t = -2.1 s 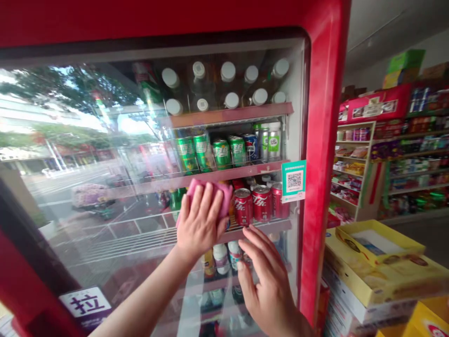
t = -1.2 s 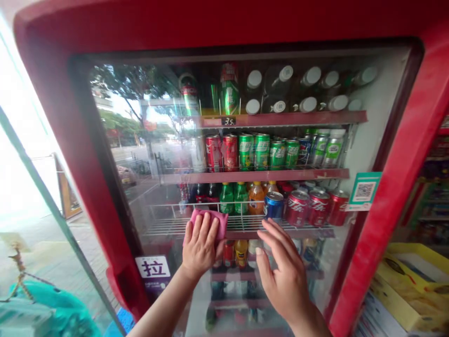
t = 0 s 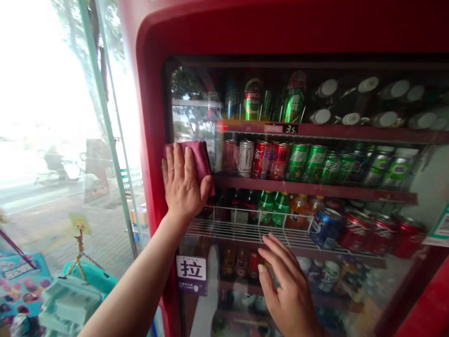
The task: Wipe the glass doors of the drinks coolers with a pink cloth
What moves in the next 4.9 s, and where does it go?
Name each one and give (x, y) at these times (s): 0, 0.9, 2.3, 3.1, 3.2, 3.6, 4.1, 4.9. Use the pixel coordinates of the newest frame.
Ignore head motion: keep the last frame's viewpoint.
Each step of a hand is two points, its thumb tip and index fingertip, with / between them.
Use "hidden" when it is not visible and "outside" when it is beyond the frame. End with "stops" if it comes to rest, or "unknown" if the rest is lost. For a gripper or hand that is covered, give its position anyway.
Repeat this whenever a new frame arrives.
pink cloth: (189, 167) (188, 131) (242, 92) (350, 115) (368, 142) (412, 139) (334, 147) (369, 123)
left hand: (210, 178)/(186, 149) (213, 147)/(189, 112) (268, 105)/(244, 64) (363, 141)/(365, 92) (375, 170)/(392, 124) (399, 156)/(396, 115) (289, 183)/(283, 147) (242, 210)/(225, 170)
right hand: (265, 265)/(258, 253) (246, 259)/(239, 246) unknown

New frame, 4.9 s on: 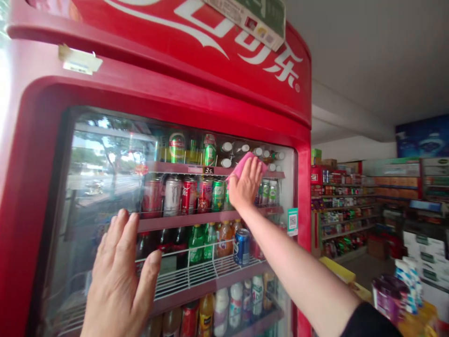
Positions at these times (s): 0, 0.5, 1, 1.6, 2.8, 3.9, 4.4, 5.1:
pink cloth: (248, 170) (236, 164) (234, 174) (270, 177) (289, 192) (233, 208) (128, 190) (192, 247)
left hand: (158, 255)/(138, 217) (187, 251)/(169, 208) (228, 216)/(218, 183) (260, 208)/(254, 181) (244, 245)/(240, 215) (114, 313)/(82, 272) (63, 335)/(17, 291) (144, 319)/(121, 281)
right hand: (233, 175)/(247, 157) (218, 183)/(219, 158) (225, 187)/(228, 163) (259, 185)/(268, 167) (275, 200)/(282, 180) (215, 217)/(234, 194) (90, 211)/(98, 171) (175, 278)/(175, 248)

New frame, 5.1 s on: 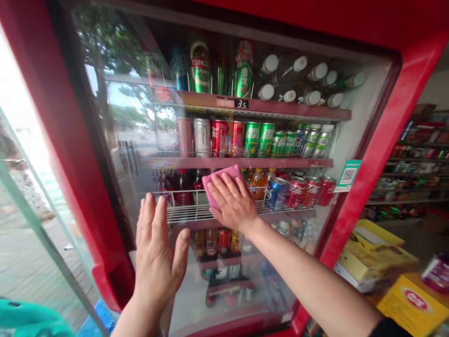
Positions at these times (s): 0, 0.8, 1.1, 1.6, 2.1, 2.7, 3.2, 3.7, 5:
pink cloth: (222, 185) (240, 198) (270, 199) (321, 215) (324, 218) (269, 206) (267, 206) (261, 211) (143, 239)
left hand: (185, 230)/(160, 200) (225, 225)/(205, 195) (256, 214)/(237, 186) (288, 219)/(275, 191) (279, 237)/(271, 208) (215, 251)/(198, 226) (205, 244)/(186, 219) (169, 258)/(144, 235) (159, 244)/(140, 229)
right hand: (208, 207)/(206, 183) (221, 215)/(225, 192) (256, 213)/(257, 194) (305, 222)/(316, 208) (307, 223)/(331, 212) (245, 219)/(268, 201) (248, 222)/(261, 202) (243, 221)/(270, 202) (181, 265)/(160, 267)

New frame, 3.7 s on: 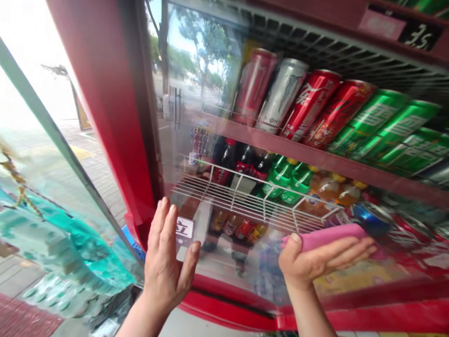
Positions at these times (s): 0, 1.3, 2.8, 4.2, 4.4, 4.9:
pink cloth: (330, 243) (172, 206) (219, 118) (251, 43) outside outside
left hand: (194, 240)/(175, 210) (186, 214)/(171, 198) (235, 158)/(251, 103) (266, 104)/outside unknown
right hand: (290, 236)/(356, 241) (205, 259)/(184, 255) (248, 269)/(232, 269) (382, 222)/(424, 194) (398, 228)/(444, 202) (429, 237)/outside

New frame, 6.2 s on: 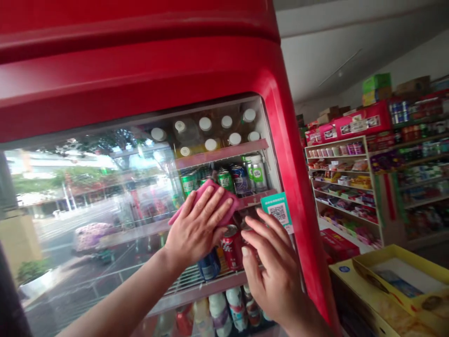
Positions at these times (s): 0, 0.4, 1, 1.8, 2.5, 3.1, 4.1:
pink cloth: (206, 204) (217, 141) (238, 125) (254, 189) (261, 216) (211, 217) (180, 205)
left hand: (226, 229)/(232, 201) (244, 160)/(239, 127) (266, 142)/(264, 110) (272, 210)/(279, 181) (246, 231)/(253, 210) (147, 274)/(113, 251) (98, 278)/(36, 261)
right hand: (250, 248)/(242, 238) (265, 247)/(255, 237) (276, 258)/(266, 247) (272, 279)/(261, 269) (247, 230)/(246, 211) (190, 227)/(209, 206) (176, 224)/(168, 193)

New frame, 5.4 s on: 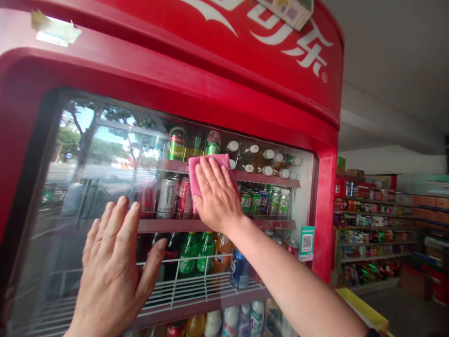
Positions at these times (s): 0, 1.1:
pink cloth: (210, 178) (142, 142)
left hand: (161, 239)/(136, 204) (36, 282)/outside
right hand: (194, 192)/(196, 165) (111, 156)/(117, 119)

